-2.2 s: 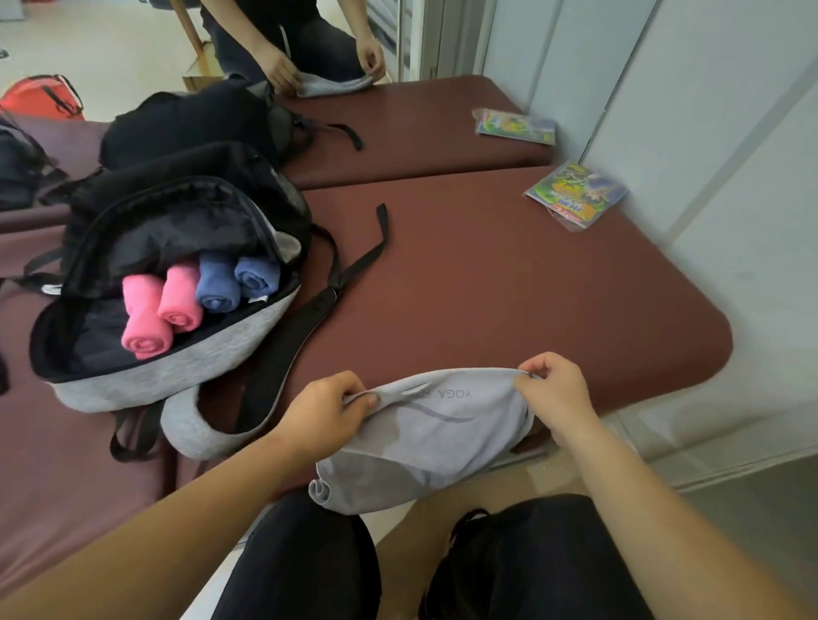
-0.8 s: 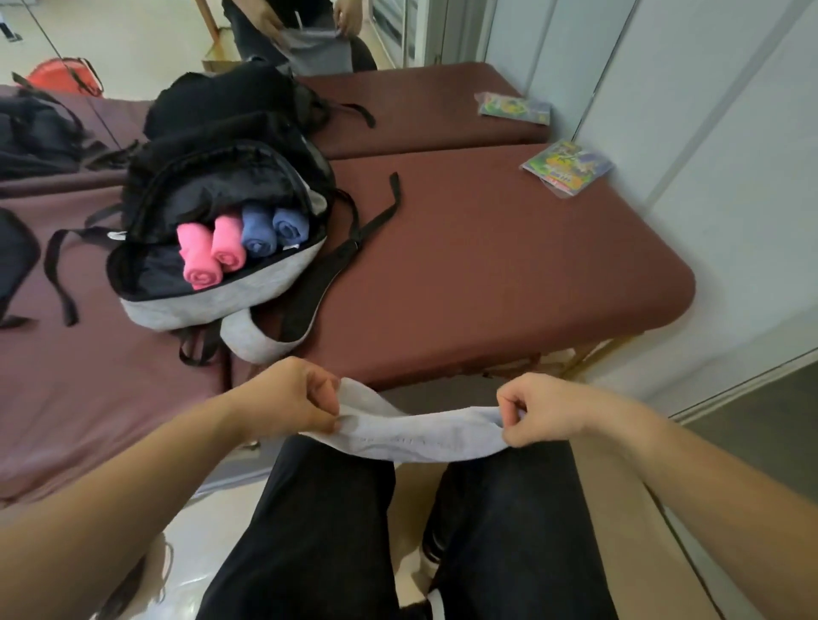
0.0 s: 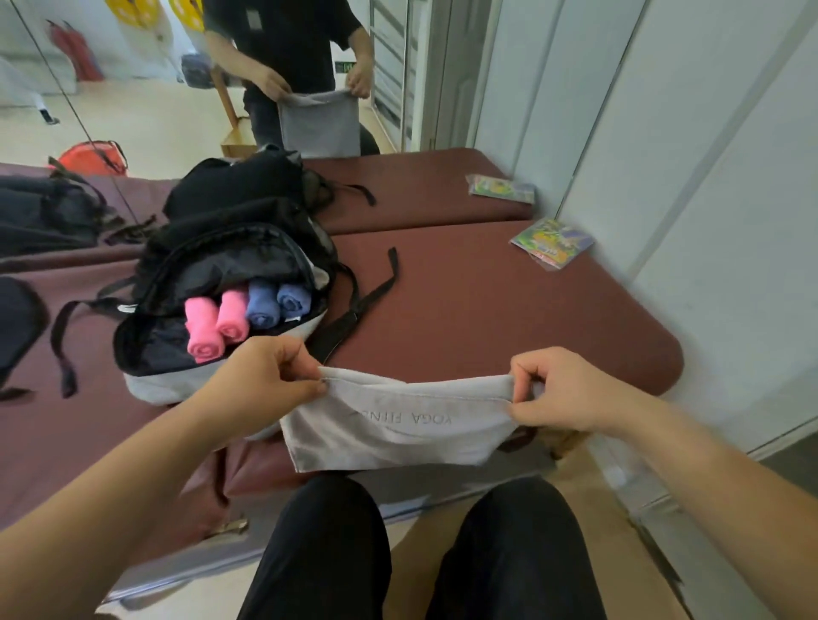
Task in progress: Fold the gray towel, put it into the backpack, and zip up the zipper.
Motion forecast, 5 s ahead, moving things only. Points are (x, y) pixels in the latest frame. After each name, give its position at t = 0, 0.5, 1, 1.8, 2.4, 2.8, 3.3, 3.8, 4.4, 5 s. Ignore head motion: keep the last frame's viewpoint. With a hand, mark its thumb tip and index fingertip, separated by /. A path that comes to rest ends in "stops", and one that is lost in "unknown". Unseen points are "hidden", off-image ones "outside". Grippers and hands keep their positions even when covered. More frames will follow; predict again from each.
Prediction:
gray towel: (399, 422) (390, 420) (376, 441) (388, 450) (392, 451) (386, 449) (368, 430) (373, 410) (362, 391) (394, 378)
left hand: (322, 389)/(314, 384) (329, 372)/(319, 372) (364, 380)/(361, 381) (372, 376)/(376, 373) (381, 375)/(384, 359) (387, 370)/(385, 364) (388, 331)/(387, 331) (367, 308)/(366, 308) (332, 282)/(328, 282) (315, 294)/(313, 295)
right hand: (514, 411)/(525, 406) (501, 397)/(520, 397) (401, 421)/(394, 362) (399, 359)/(386, 359) (397, 370)/(375, 366) (405, 398)/(402, 356) (391, 382)/(401, 379) (396, 404)/(413, 413) (436, 414)/(454, 418) (499, 380)/(518, 381)

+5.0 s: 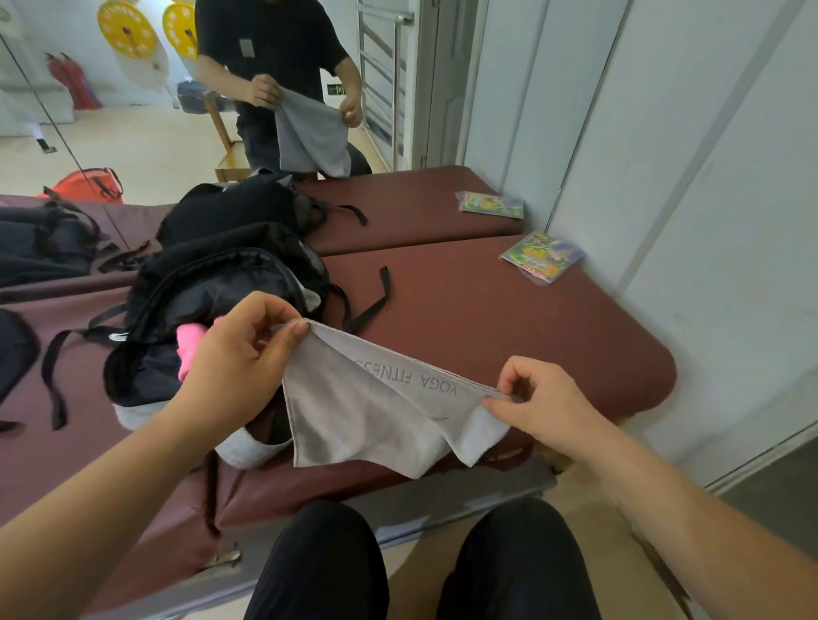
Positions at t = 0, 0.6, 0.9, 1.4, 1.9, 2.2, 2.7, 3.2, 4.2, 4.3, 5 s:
gray towel: (381, 404) (380, 410) (407, 410) (411, 438) (423, 403) (424, 381) (419, 361) (428, 381) (426, 395) (425, 398) (421, 375)
left hand: (299, 323)/(297, 325) (307, 323)/(304, 322) (318, 357)/(304, 363) (322, 387)/(303, 388) (352, 332)/(339, 337) (355, 314)/(345, 322) (389, 436)/(385, 423) (364, 434)/(364, 438) (369, 388)/(363, 372) (389, 437)/(389, 417) (402, 403)/(404, 394)
right hand: (488, 402)/(507, 402) (490, 413)/(526, 424) (517, 373)/(528, 363) (541, 397)/(526, 382) (497, 338)/(500, 341) (475, 316)/(476, 313) (482, 400)/(478, 392) (513, 430)/(521, 430) (470, 357)/(476, 361) (471, 363)/(480, 366) (457, 416)/(479, 425)

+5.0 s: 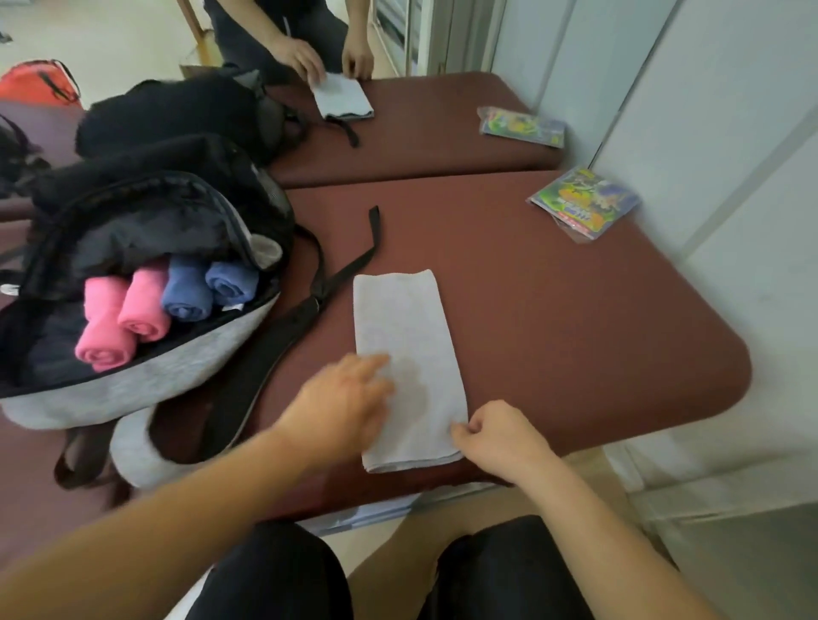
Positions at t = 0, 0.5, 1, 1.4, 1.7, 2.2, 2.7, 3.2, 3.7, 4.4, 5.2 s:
gray towel: (409, 368) (398, 363) (392, 359) (396, 362) (396, 364) (397, 362) (391, 368) (391, 363) (383, 371) (374, 386) (363, 387)
left hand: (378, 409)/(384, 392) (374, 455)/(391, 432) (372, 434)/(376, 432) (360, 431)/(370, 430) (359, 428)/(354, 429) (358, 443)/(369, 438) (356, 414)/(343, 412) (350, 427)/(363, 413) (356, 410)/(344, 411) (343, 403)/(331, 408) (342, 399)/(335, 392)
right hand: (454, 426)/(482, 445) (399, 470)/(418, 444) (398, 465)/(417, 436) (432, 432)/(430, 432) (432, 426)/(435, 434) (423, 451)/(425, 442) (427, 412)/(433, 417) (400, 426)/(420, 418) (421, 405)/(427, 409) (405, 394)/(419, 394) (395, 371)/(408, 379)

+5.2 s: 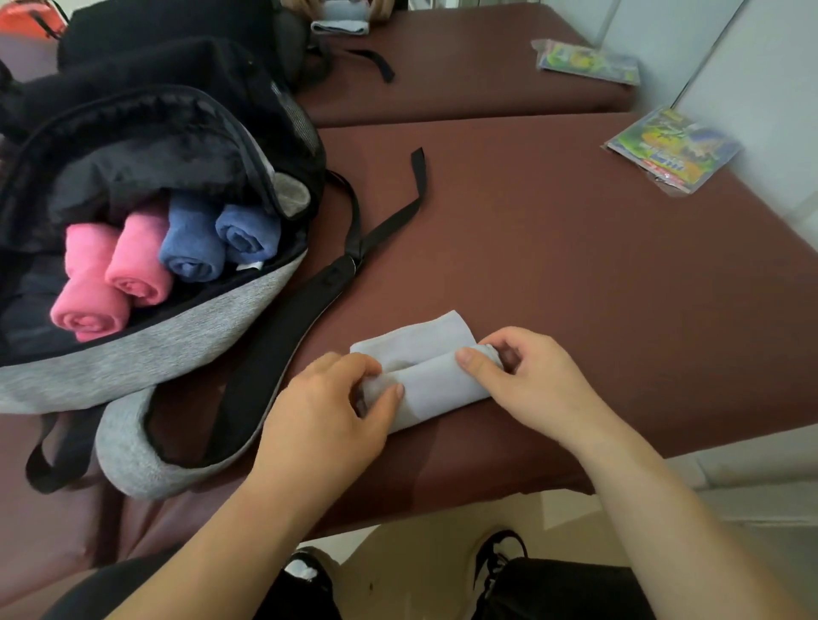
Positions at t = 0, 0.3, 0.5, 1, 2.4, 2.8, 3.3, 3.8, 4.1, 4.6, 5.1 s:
gray towel: (422, 371) (417, 357) (412, 360) (406, 340) (18, 327) (61, 306) (105, 308) (102, 242) (114, 230) (99, 257) (99, 257)
black and gray backpack: (153, 230) (153, 230) (153, 230) (153, 230) (175, 242) (254, 265) (289, 277) (265, 259) stops
rolled pink towel: (91, 281) (91, 281) (91, 281) (91, 281) (91, 281) (91, 281) (91, 281) (91, 281) (91, 281) (204, 285) (162, 212)
left hand: (396, 386)/(387, 377) (396, 408)/(391, 357) (393, 376)/(389, 364) (386, 362)/(384, 342) (5, 325)/(13, 327) (51, 300)/(43, 289) (127, 351)/(115, 314) (109, 261)/(85, 240) (130, 247)/(99, 251) (227, 340)/(234, 302) (148, 242)/(162, 212)
right hand: (462, 350)/(476, 361) (454, 309)/(471, 335) (442, 328)/(455, 324) (399, 333)/(407, 334) (229, 346)/(260, 320) (308, 324)/(338, 320) (229, 226)/(230, 209) (125, 87)/(151, 108) (145, 128)/(169, 148) (152, 141)/(172, 159) (146, 133)/(165, 150)

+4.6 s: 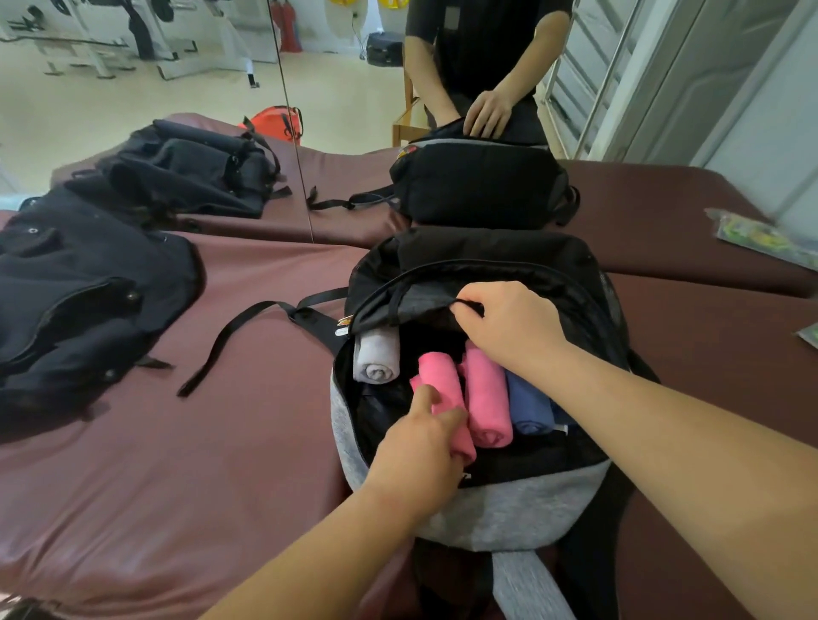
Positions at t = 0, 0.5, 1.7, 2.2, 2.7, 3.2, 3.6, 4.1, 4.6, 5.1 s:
rolled pink towel: (444, 399) (420, 331) (424, 356) (424, 356) (424, 356) hidden hidden hidden hidden hidden
rolled blue towel: (529, 403) (529, 403) (532, 371) (524, 352) (521, 356) (521, 356) hidden hidden hidden hidden
rolled blue towel: (574, 395) (574, 395) (574, 395) (574, 395) (538, 338) (557, 364) hidden hidden hidden hidden
left hand: (455, 451)/(461, 418) (407, 352)/(415, 328) (532, 445)/(543, 411) (493, 371)/(504, 352) (528, 395)/(548, 372) (465, 369)/(476, 364) (351, 349)/(367, 325) (293, 377)/(307, 345) (335, 364)/(356, 360) (342, 351)/(357, 336)
right hand: (458, 300)/(458, 309) (456, 295)/(455, 301) (564, 344)/(563, 327) (565, 316)/(566, 327) (581, 314)/(568, 321) (555, 344)/(563, 327) (552, 386)/(532, 380) (401, 428)/(405, 373) (400, 356)/(411, 332) (383, 338)/(378, 334)

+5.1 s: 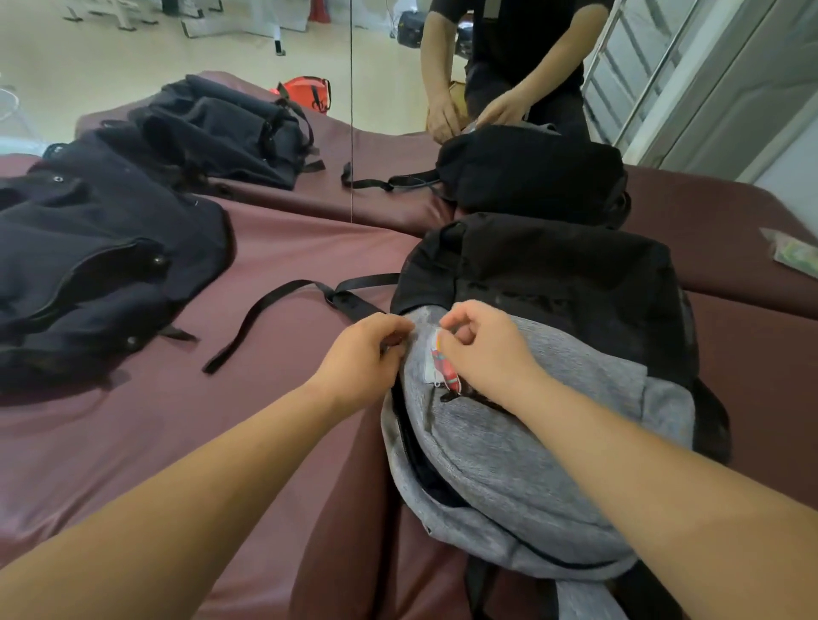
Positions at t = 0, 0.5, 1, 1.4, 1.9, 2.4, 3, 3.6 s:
left hand: (395, 344)/(411, 328) (382, 348)/(381, 357) (427, 532)/(406, 547) (430, 541)/(437, 555) (448, 491)/(425, 543) (379, 439)/(378, 480) (574, 538)/(580, 528) (551, 527)/(522, 442)
right hand: (445, 334)/(441, 330) (421, 356)/(403, 341) (391, 375)/(393, 349) (462, 514)/(443, 496) (462, 535)/(458, 527) (627, 537)/(623, 528) (667, 519)/(658, 513) (659, 420)/(671, 412)

